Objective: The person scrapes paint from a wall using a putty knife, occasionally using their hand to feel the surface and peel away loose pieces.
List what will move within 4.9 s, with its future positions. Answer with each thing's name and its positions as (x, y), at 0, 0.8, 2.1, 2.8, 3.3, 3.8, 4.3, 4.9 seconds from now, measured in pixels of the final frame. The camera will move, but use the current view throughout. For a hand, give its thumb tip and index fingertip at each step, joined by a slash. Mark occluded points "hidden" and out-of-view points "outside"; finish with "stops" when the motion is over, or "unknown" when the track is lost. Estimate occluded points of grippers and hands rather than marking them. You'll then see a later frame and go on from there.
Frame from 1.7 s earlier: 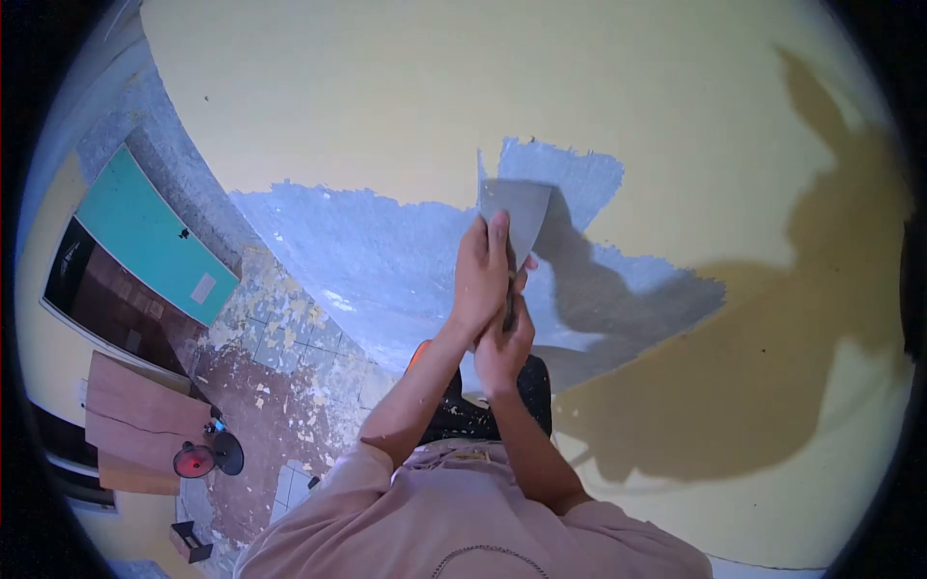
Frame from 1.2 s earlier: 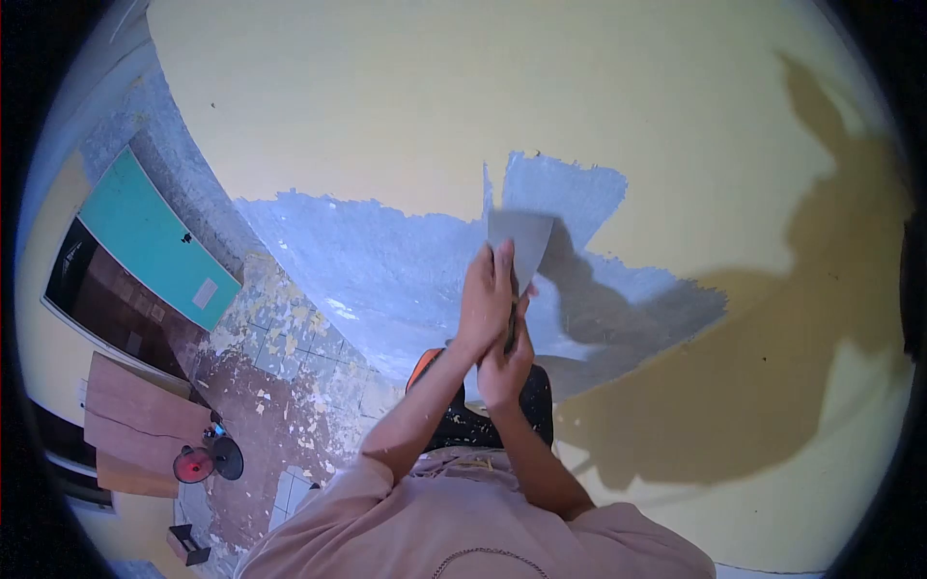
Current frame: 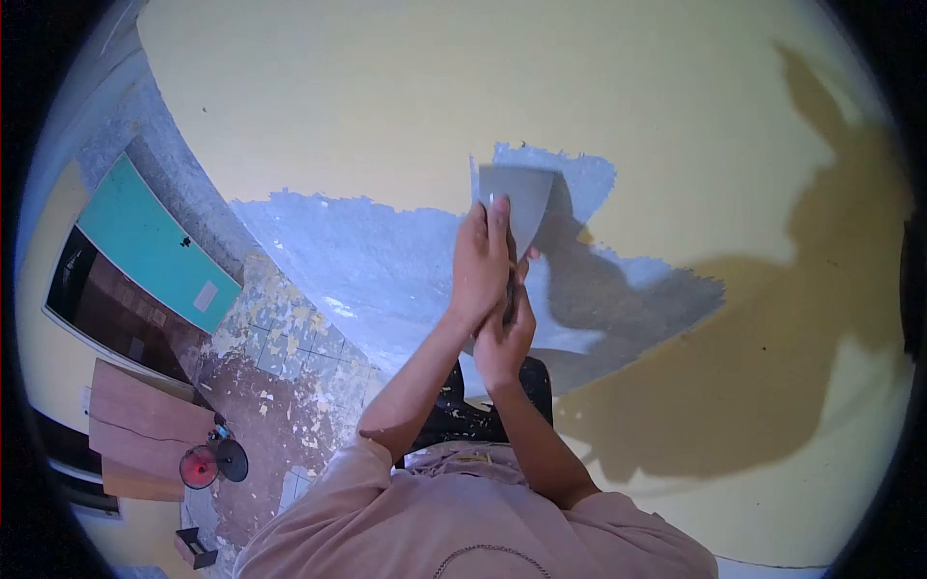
metal putty knife with grey and yellow handle: (520, 230) (515, 258) (518, 216) (512, 305) (578, 371) (572, 321) (605, 276) (578, 310)
left hand: (501, 200)/(511, 226) (501, 233)/(512, 253) (495, 185)/(503, 210) (497, 280)/(513, 296) (523, 351)/(517, 341) (560, 306)/(558, 317) (611, 251)/(608, 269) (583, 287)/(577, 306)
right hand: (495, 301)/(501, 283) (491, 316)/(497, 302) (497, 280)/(500, 263) (509, 348)/(508, 342) (572, 407)/(568, 401) (561, 356)/(557, 336) (578, 311)/(572, 297) (551, 339)/(547, 323)

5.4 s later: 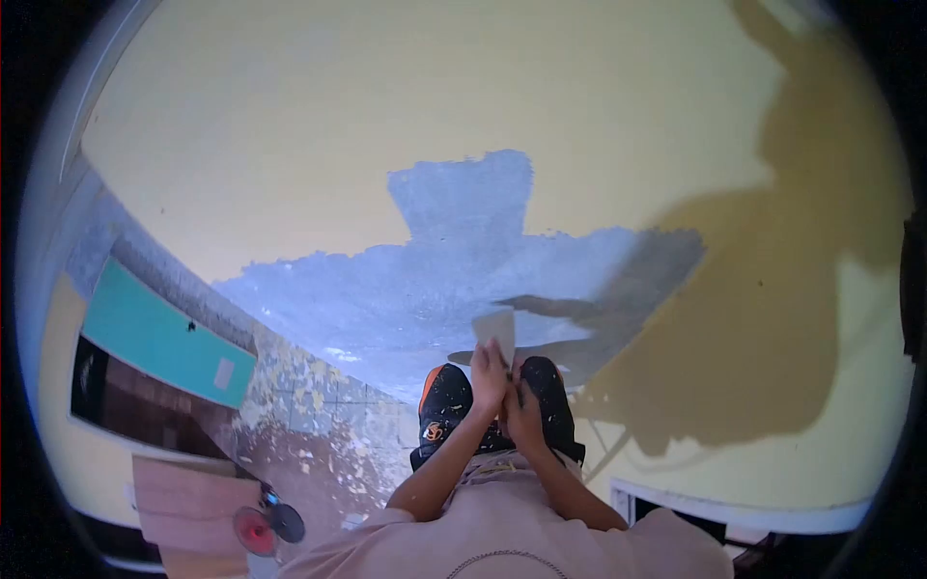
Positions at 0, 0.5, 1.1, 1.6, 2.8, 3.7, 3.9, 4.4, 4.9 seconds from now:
metal putty knife with grey and yellow handle: (504, 349) (473, 320) (518, 256) (370, 215) (473, 329) (520, 379) (520, 380) (517, 383) (474, 320)
left hand: (491, 341)/(497, 351) (443, 317)/(470, 308) (330, 244)/(314, 230) (345, 222)/(326, 198) (378, 274)/(348, 246) (427, 404)/(411, 397) (474, 433)/(479, 409) (439, 387)/(421, 384) (445, 301)/(473, 297)
right hand: (513, 381)/(510, 378) (523, 373)/(517, 346) (653, 244)/(623, 256) (435, 213)/(461, 226) (506, 332)/(504, 308) (551, 371)/(557, 363) (555, 371)/(556, 368) (556, 378)/(558, 371) (477, 383)/(481, 367)

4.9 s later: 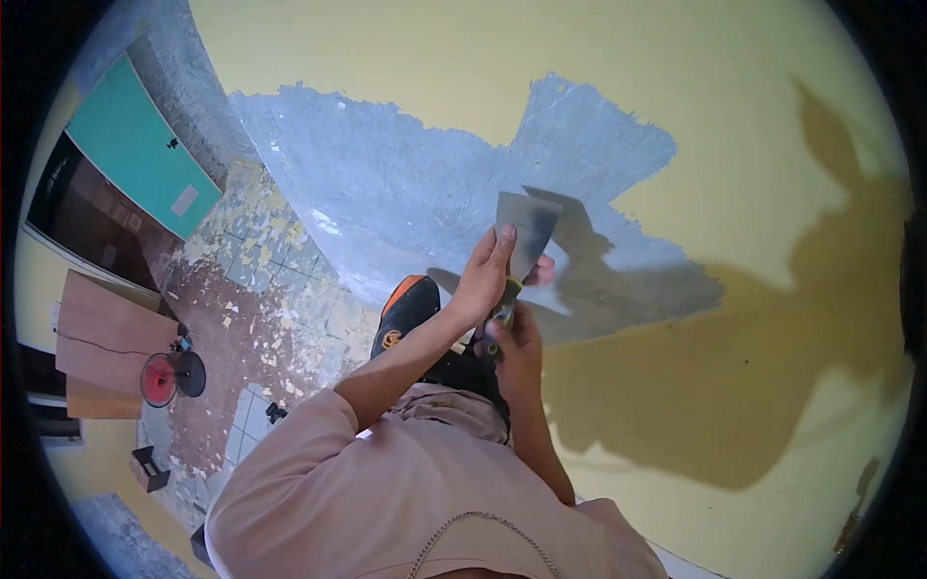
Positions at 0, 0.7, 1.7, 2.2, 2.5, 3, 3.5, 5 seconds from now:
metal putty knife with grey and yellow handle: (521, 258) (521, 205) (522, 189) (514, 203) (519, 195) (515, 191) (507, 204) (513, 219)
left hand: (509, 225)/(531, 234) (508, 173)/(521, 200) (510, 154)/(518, 192) (501, 167)/(515, 199) (503, 162)/(517, 195) (504, 151)/(516, 188) (499, 164)/(509, 197) (505, 185)/(510, 221)
right hand: (493, 321)/(500, 305) (492, 252)/(492, 238) (491, 237)/(492, 225) (483, 253)/(474, 256) (487, 245)/(482, 240) (485, 242)/(481, 231) (478, 250)/(475, 236) (484, 268)/(490, 252)

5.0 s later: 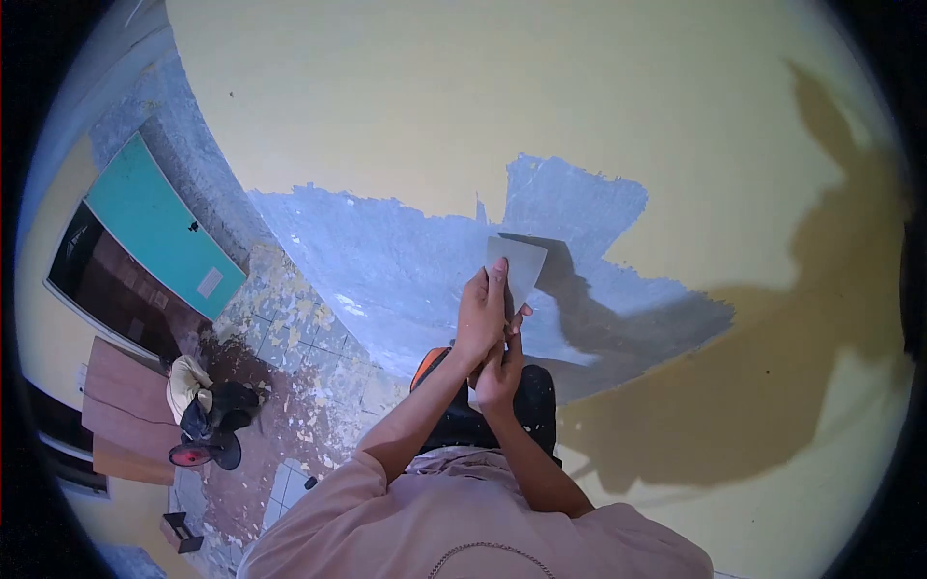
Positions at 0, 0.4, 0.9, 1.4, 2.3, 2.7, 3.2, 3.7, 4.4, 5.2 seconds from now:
metal putty knife with grey and yellow handle: (516, 288) (518, 265) (515, 276) (508, 262) (512, 260) (516, 250) (505, 265) (504, 268) (507, 263) (490, 319)
left hand: (500, 260)/(511, 291) (502, 233)/(515, 266) (495, 248)/(508, 273) (491, 226)/(511, 256) (496, 222)/(511, 252) (499, 220)/(510, 251) (490, 231)/(508, 257) (491, 234)/(505, 258) (488, 230)/(505, 254) (476, 304)/(491, 316)
right hand: (496, 336)/(501, 320) (496, 314)/(497, 300) (503, 317)/(497, 311) (487, 310)/(480, 310) (495, 304)/(493, 293) (497, 300)/(489, 294) (480, 315)/(477, 304) (485, 316)/(482, 305) (492, 313)/(490, 300) (487, 363)/(476, 350)

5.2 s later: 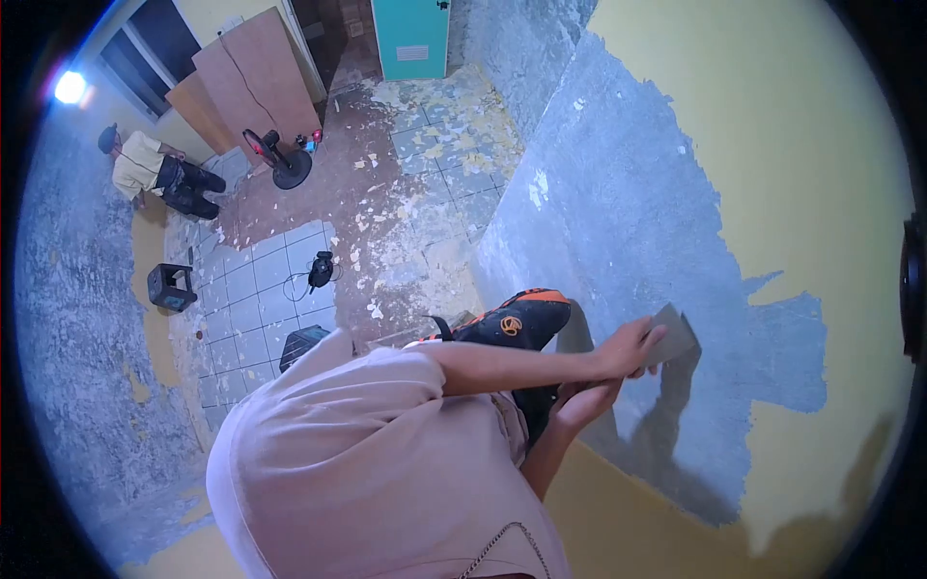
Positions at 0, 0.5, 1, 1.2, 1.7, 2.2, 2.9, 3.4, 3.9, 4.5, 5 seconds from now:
metal putty knife with grey and yellow handle: (662, 346) (680, 354) (691, 344) (690, 337) (676, 348) (682, 357) (696, 355) (732, 347) (729, 341) (701, 364) (732, 353)
left hand: (672, 328)/(662, 344) (688, 336)/(677, 351) (707, 321)/(691, 338) (711, 318)/(695, 336) (697, 328)/(681, 343) (712, 334)/(693, 351) (723, 333)/(705, 350) (764, 327)/(745, 342) (757, 318)/(734, 337) (733, 341)/(714, 358) (756, 333)/(738, 348)
right hand: (623, 370)/(619, 348) (645, 378)/(644, 359) (653, 361)/(659, 347) (649, 353)/(650, 339) (631, 369)/(644, 355) (648, 363)/(653, 352) (659, 359)/(662, 346) (683, 356)/(681, 341) (680, 349)/(689, 341) (665, 370)/(669, 357) (685, 371)/(693, 360)

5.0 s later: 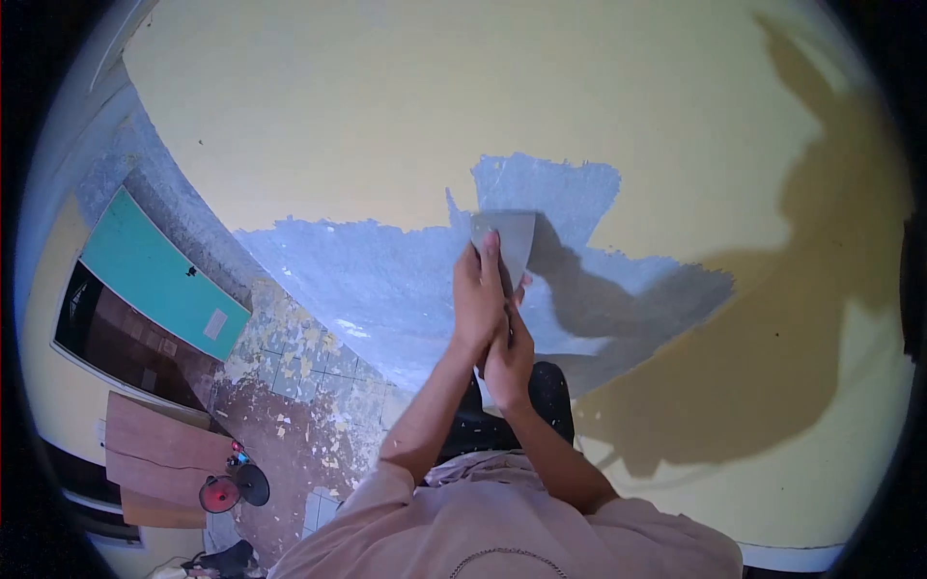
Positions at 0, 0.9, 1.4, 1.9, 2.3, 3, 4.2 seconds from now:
metal putty knife with grey and yellow handle: (511, 265) (510, 279) (506, 260) (497, 277) (494, 261) (500, 272) (502, 398)
left hand: (490, 241)/(508, 258) (493, 244)/(509, 265) (486, 224)/(507, 244) (478, 248)/(497, 268) (476, 229)/(493, 252) (481, 238)/(497, 259) (475, 375)/(492, 376)
right hand: (504, 321)/(508, 301) (499, 325)/(500, 308) (492, 313)/(489, 299) (486, 327)/(488, 309) (481, 312)/(484, 296) (484, 320)/(482, 303) (529, 417)/(524, 404)

